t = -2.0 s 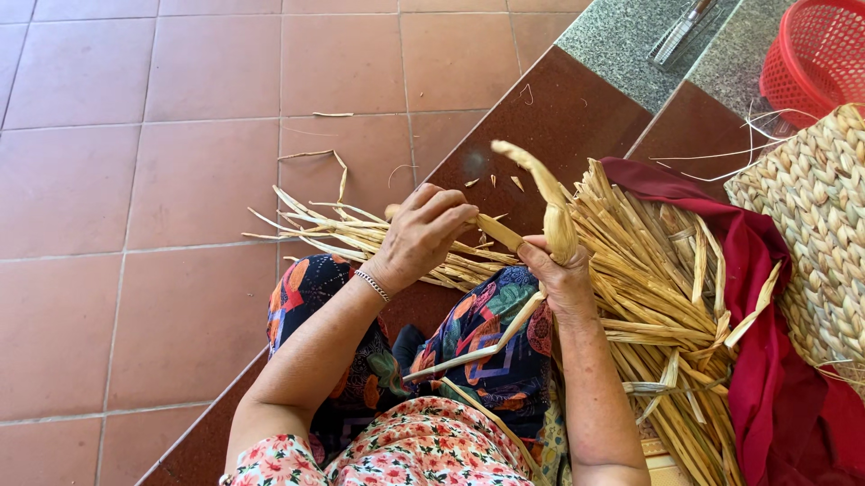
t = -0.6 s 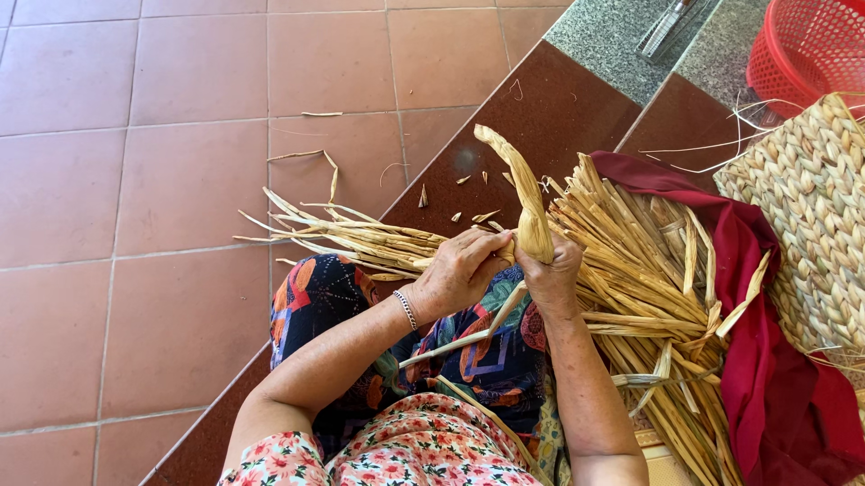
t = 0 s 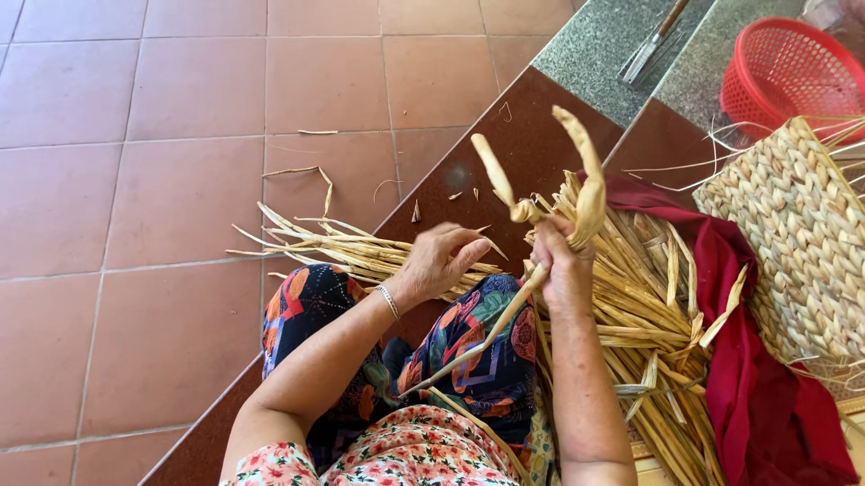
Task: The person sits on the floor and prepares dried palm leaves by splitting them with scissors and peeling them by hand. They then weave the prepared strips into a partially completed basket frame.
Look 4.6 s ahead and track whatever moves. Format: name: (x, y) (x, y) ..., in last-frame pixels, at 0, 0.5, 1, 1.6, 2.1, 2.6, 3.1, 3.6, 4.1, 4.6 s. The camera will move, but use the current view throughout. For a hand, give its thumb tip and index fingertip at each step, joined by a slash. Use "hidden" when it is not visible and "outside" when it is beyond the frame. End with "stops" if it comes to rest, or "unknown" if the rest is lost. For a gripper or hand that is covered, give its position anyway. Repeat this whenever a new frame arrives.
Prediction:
pair of dried palm strips: (565, 236) (497, 266) (468, 271) (461, 252) (409, 238) (342, 176) (349, 93) (402, 233) hidden hidden
large bundle of dried stalks: (635, 317) (635, 317) (635, 317) (635, 317) (635, 317) (635, 317) (635, 317) (635, 317) (617, 296) (613, 300)
left hand: (483, 238)/(482, 226) (423, 169)/(434, 162) (415, 161)/(435, 159) (458, 197)/(471, 197) (359, 135)/(365, 144) unknown
right hand: (544, 227)/(538, 225) (490, 271)/(477, 280) (513, 279)/(498, 247) (458, 268)/(457, 262) (430, 293)/(446, 296) (456, 310)/(470, 295) (591, 271)/(594, 269) (608, 263)/(612, 267) (559, 315)/(587, 264) (635, 240)/(653, 239)

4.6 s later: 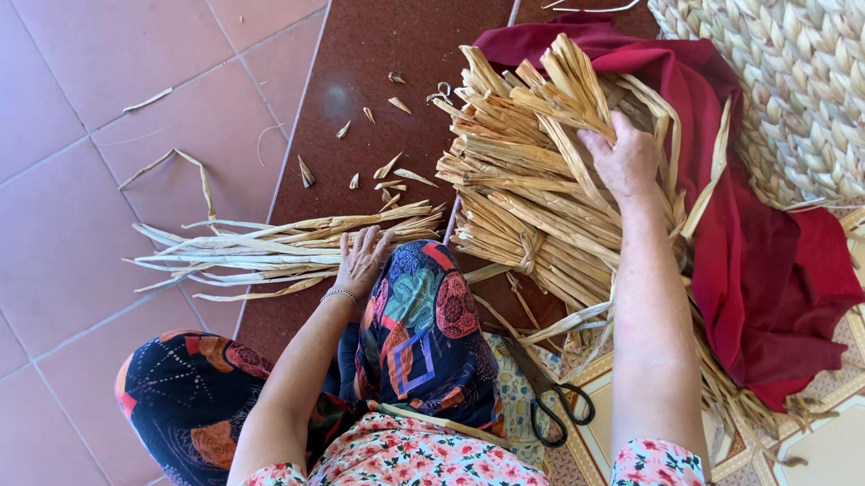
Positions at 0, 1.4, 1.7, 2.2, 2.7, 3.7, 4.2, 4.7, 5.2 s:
left hand: (389, 257)/(392, 232) (517, 127)/(502, 124) (500, 146)/(505, 128) (494, 160)/(496, 132) (420, 168)/(417, 154) (445, 173)/(439, 158) (444, 180)/(440, 160) (450, 178)/(443, 159) (484, 192)/(488, 174)
right hand: (577, 130)/(600, 116) (589, 132)/(594, 119) (577, 140)/(601, 108) (545, 184)/(557, 168) (524, 190)/(562, 128) (534, 173)/(544, 159) (542, 165)/(546, 166) (510, 196)/(520, 182) (514, 207)/(508, 202)

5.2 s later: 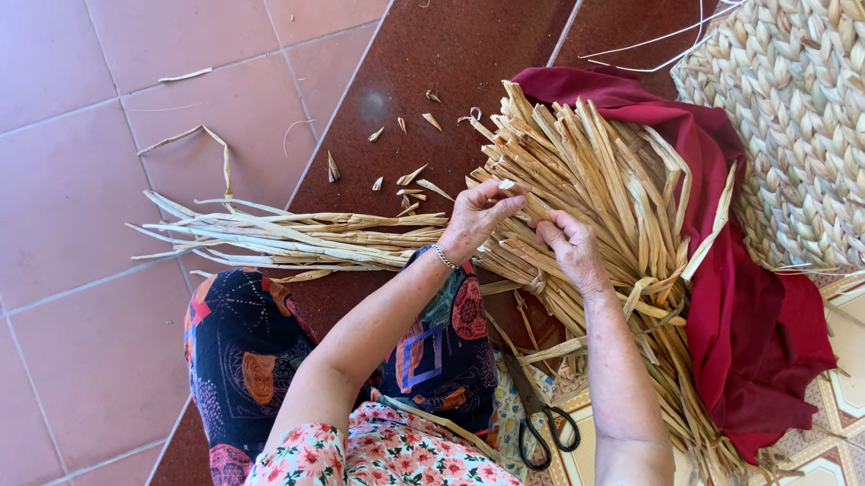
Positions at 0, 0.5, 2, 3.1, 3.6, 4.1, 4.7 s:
pair of dried palm stalks: (581, 240) (510, 200) (414, 214) (393, 241) (365, 209) (373, 214) (381, 219)
black scissors: (532, 405) (532, 405) hidden hidden hidden (555, 389) (555, 395)
left hand: (521, 204)/(525, 189) (359, 112)/(361, 115) (402, 170)/(408, 158) (385, 197)/(400, 194) (313, 148)/(308, 141) unknown
right hand: (541, 224)/(535, 220) (558, 242)/(569, 232) (425, 171)/(423, 163) (416, 103)/(406, 129) (517, 205)/(508, 198) (570, 432)/(575, 419) (556, 419)/(566, 392)

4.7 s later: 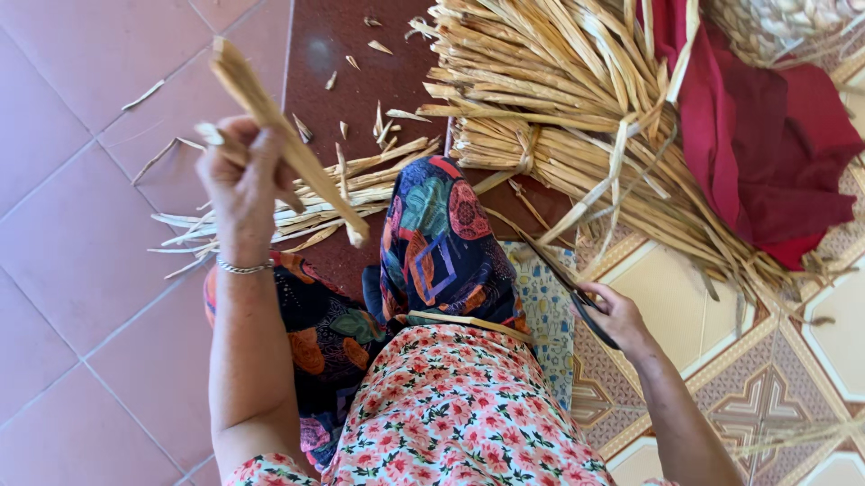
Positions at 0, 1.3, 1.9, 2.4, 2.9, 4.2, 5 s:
pair of dried palm stalks: (304, 165) (324, 205) (334, 214) (334, 210) (332, 193) (324, 200) (317, 229)
black scissors: (570, 290) (316, 244) (315, 252) (344, 225) (318, 192) (318, 132) (314, 223)
left hand: (270, 130)/(275, 133) (277, 157)/(299, 155) (296, 162)/(312, 156) (289, 156)/(310, 162) (354, 177)/(305, 133) (335, 181)/(333, 169) (260, 156)/(268, 148)
right hand: (574, 312)/(580, 284) (358, 263)/(361, 192) (354, 267)/(362, 192) (378, 239)/(374, 186) (340, 203)/(353, 131) (335, 167)/(342, 102) (345, 232)/(348, 163)

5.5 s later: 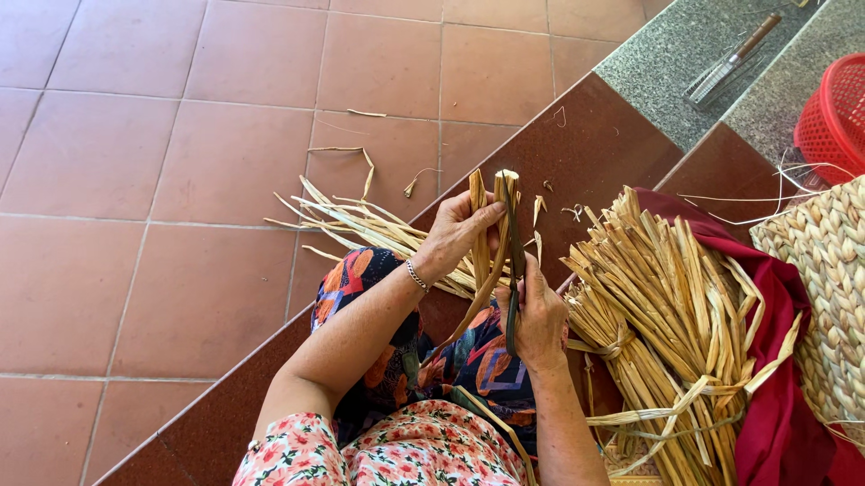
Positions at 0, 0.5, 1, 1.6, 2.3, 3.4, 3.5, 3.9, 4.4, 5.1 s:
pair of dried palm stalks: (487, 273) (484, 280) (465, 211) (440, 186) (424, 219) hidden hidden hidden hidden hidden
black scissors: (515, 263) (520, 265) (554, 282) (575, 445) (550, 450) (548, 465) stops
left hand: (498, 207)/(504, 209) (505, 221)/(508, 225) (455, 161)/(462, 163) (411, 130)/(420, 139) (474, 246)/(484, 241) (471, 271)/(480, 266) (472, 270)/(480, 266) (477, 267)/(484, 264) stops
right hand: (499, 283)/(526, 251) (505, 284)/(528, 251) (532, 295)/(557, 277) (558, 463)/(587, 447) (536, 475)/(563, 454) (622, 298)/(639, 291) (632, 294)/(641, 296) (625, 310)/(626, 304) (630, 307)/(630, 297) (671, 289)/(680, 289)

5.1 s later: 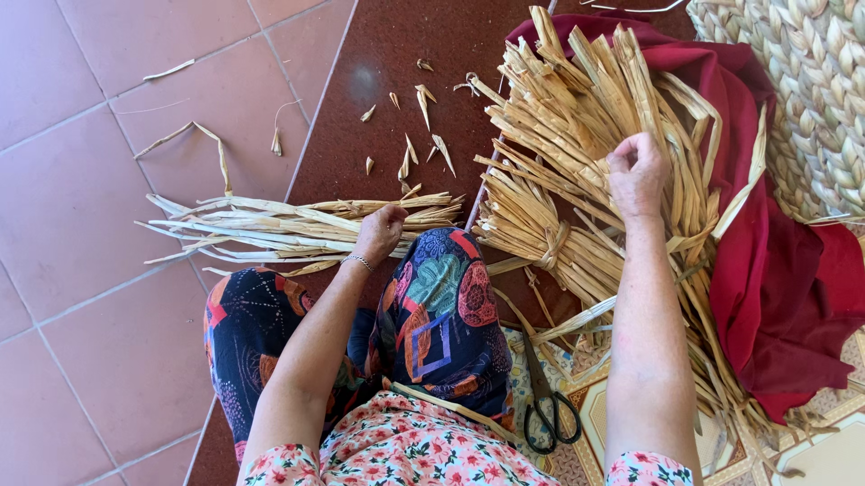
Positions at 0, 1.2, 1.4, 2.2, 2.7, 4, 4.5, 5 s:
large bundle of dried stalks: (615, 182) (609, 188) (609, 189) (611, 189) (606, 191) (510, 405) stops
single dried palm stalk: hidden hidden hidden hidden hidden (245, 261) (176, 289) (245, 271)
left hand: (400, 219)/(402, 215) (401, 223)/(404, 219) (401, 223)/(404, 220) (401, 223)/(403, 220) (403, 222)/(405, 219) outside (206, 291)/(167, 272) (242, 287)/(224, 272)
right hand: (611, 154)/(621, 151) (565, 178)/(573, 172) (567, 174)/(575, 163) (581, 150)/(591, 142) (605, 134)/(613, 134) (287, 241)/(287, 221) (158, 336)/(121, 294) (243, 287)/(237, 272)

